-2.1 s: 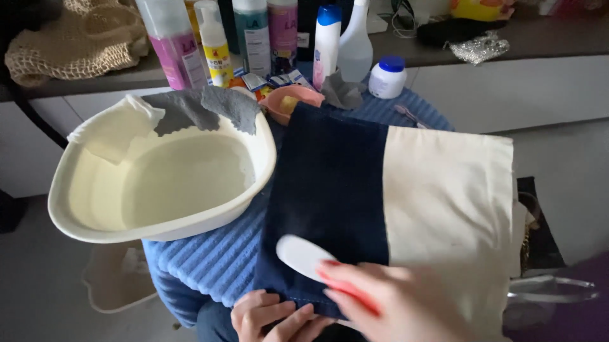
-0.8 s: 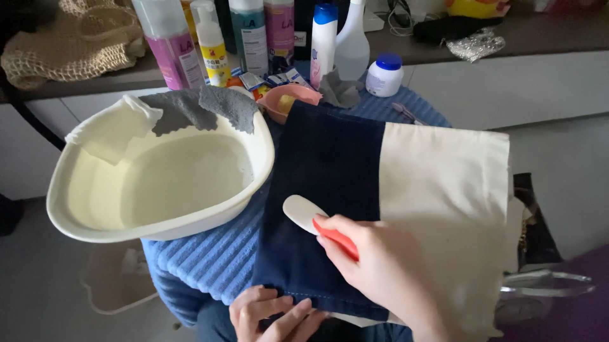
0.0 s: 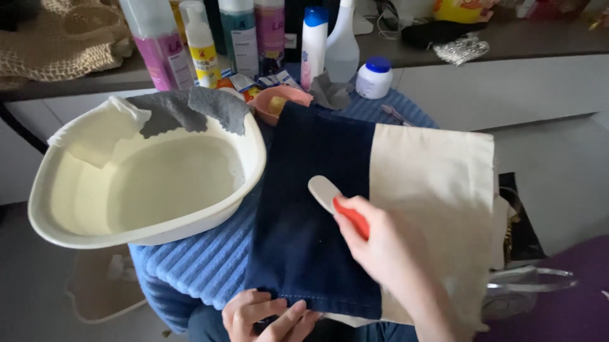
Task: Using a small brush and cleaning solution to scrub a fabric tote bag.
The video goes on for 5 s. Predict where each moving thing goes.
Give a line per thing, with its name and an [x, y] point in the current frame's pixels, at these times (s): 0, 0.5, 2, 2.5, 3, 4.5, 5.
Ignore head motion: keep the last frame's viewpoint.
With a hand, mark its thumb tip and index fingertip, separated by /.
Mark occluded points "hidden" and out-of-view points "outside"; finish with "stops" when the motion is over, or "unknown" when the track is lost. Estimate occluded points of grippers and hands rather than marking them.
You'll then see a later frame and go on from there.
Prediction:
white scrub brush with red handle: [338, 204] [346, 199] [333, 209] [340, 137] [359, 189] hidden hidden
navy and cream fabric tote bag: [375, 211] [373, 216] hidden hidden [371, 205] [433, 173] [418, 153]
right hand: [339, 219]/[337, 210] [352, 210]/[348, 207] [341, 229]/[331, 221] [340, 148]/[338, 140] [372, 202]/[363, 185] unknown

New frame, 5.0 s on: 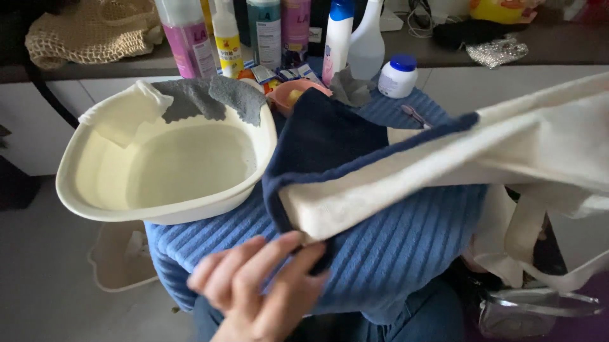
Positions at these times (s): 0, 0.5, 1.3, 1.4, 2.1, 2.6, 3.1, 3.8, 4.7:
white scrub brush with red handle: hidden [554, 92] [524, 162] [507, 168] [517, 204] [465, 184] [245, 148] [184, 181] [164, 135]
navy and cream fabric tote bag: [423, 156] [418, 181] [401, 199] [397, 199] [391, 211] [385, 208] [368, 212] [357, 215] [366, 217]
left hand: [317, 265]/[319, 246] [293, 285]/[311, 276] [293, 234]/[311, 227] [294, 227]/[309, 231] [308, 286]/[296, 238] [297, 281]/[287, 235] [300, 289]/[278, 239] [293, 285]/[272, 237] [280, 283]/[270, 243]

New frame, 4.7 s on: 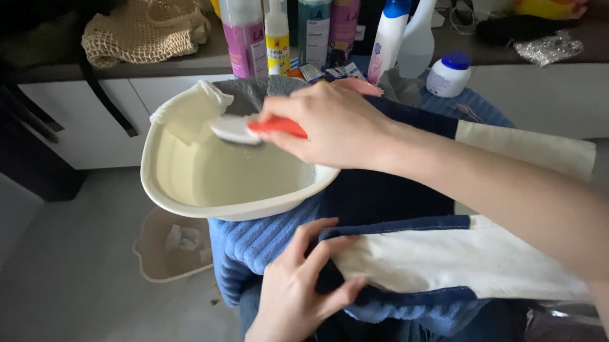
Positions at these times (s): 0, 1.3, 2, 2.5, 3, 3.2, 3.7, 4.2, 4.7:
white scrub brush with red handle: [255, 129] [287, 146] [488, 260] [455, 229] [445, 226] [456, 236] [438, 213] [400, 223] [400, 247]
navy and cream fabric tote bag: [461, 217] [473, 214] [476, 198] [476, 187] [477, 188] [475, 189] [465, 190] [467, 191] [462, 197]
left hand: [366, 279]/[351, 239] [374, 275]/[367, 227] [394, 280]/[405, 191] [385, 267]/[397, 178] [381, 277]/[389, 178] [370, 277]/[379, 184] [354, 283]/[365, 185] [349, 285]/[352, 187] [345, 284]/[344, 190]
right hand: [268, 134]/[265, 125] [295, 142]/[292, 148] [529, 292]/[479, 245] [486, 255]/[463, 229] [469, 247]/[446, 228] [483, 259]/[463, 237] [457, 224]/[436, 208] [416, 245]/[400, 220] [417, 266]/[393, 244]

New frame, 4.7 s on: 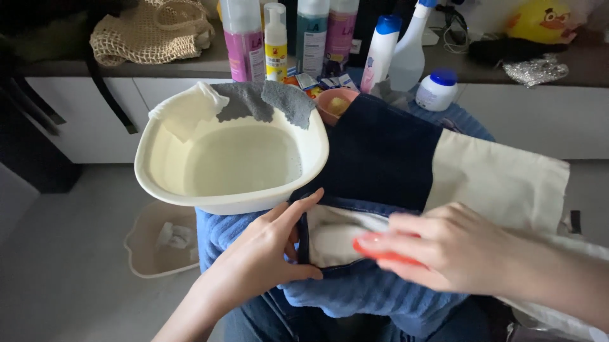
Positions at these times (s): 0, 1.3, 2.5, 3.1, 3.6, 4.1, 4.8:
white scrub brush with red handle: [366, 244] [378, 248] [434, 254] [479, 258] [428, 270] [463, 283] [435, 286]
navy and cream fabric tote bag: [428, 201] [428, 201] [422, 207] [428, 207] [429, 213] [430, 218] [434, 214]
left hand: [318, 280]/[322, 191] [311, 270]/[317, 195] [305, 268]/[322, 219] [327, 260]/[329, 206] [374, 283]/[377, 279] [372, 283]/[379, 282] [374, 289]/[382, 284]
right hand: [381, 263]/[360, 241] [398, 257]/[380, 252] [460, 276]/[429, 251] [511, 277]/[470, 249] [448, 293]/[423, 268] [487, 302]/[455, 283] [451, 315]/[431, 289]

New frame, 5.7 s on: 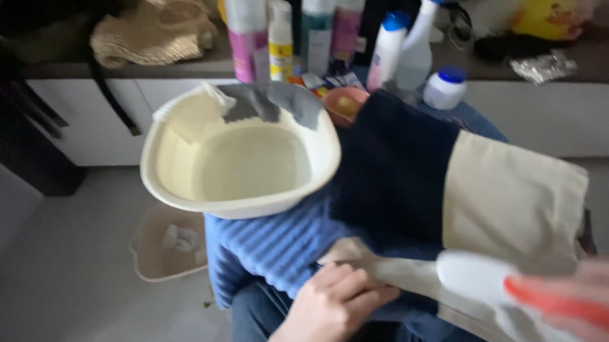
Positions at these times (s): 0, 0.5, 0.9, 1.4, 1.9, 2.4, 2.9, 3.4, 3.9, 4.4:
white scrub brush with red handle: [325, 196] [263, 152] [271, 154] [263, 97] [272, 138] [279, 130] [476, 156] [456, 280] [477, 289] [486, 288]
navy and cream fabric tote bag: [445, 220] [443, 218] [441, 212] [444, 211] [450, 214] [459, 221] stops
left hand: [383, 295]/[397, 288] [383, 286]/[395, 291] [385, 284]/[392, 290] [390, 284]/[394, 288] [407, 306]/[408, 294] [410, 244]/[394, 236] [400, 216]/[370, 222] [396, 212]/[366, 217] [392, 213]/[362, 223] [394, 212]/[363, 223]

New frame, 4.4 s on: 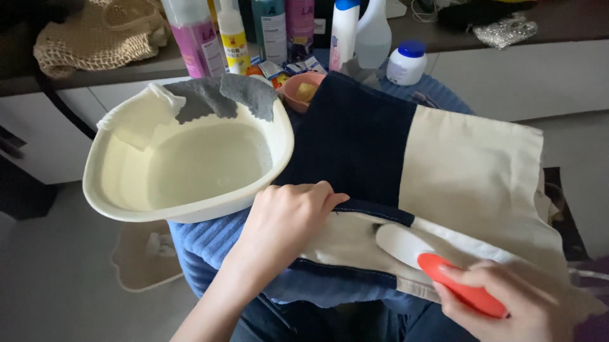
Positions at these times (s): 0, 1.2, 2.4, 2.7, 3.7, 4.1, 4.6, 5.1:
white scrub brush with red handle: [430, 262] [378, 245] [412, 254] [450, 269] [475, 269] [491, 269] [487, 273] [546, 247]
left hand: [343, 198]/[313, 212] [340, 201]/[315, 213] [346, 202]/[320, 215] [347, 201]/[319, 214] [354, 206]/[327, 216] [348, 205]/[321, 216] [373, 216]/[359, 212] [444, 218]/[425, 214]
right hand: [431, 279]/[438, 275] [394, 259]/[406, 264] [430, 274]/[415, 254] [459, 291]/[437, 266] [486, 291]/[464, 260] [497, 294]/[475, 261] [505, 293]/[483, 268] [547, 260]/[564, 245]

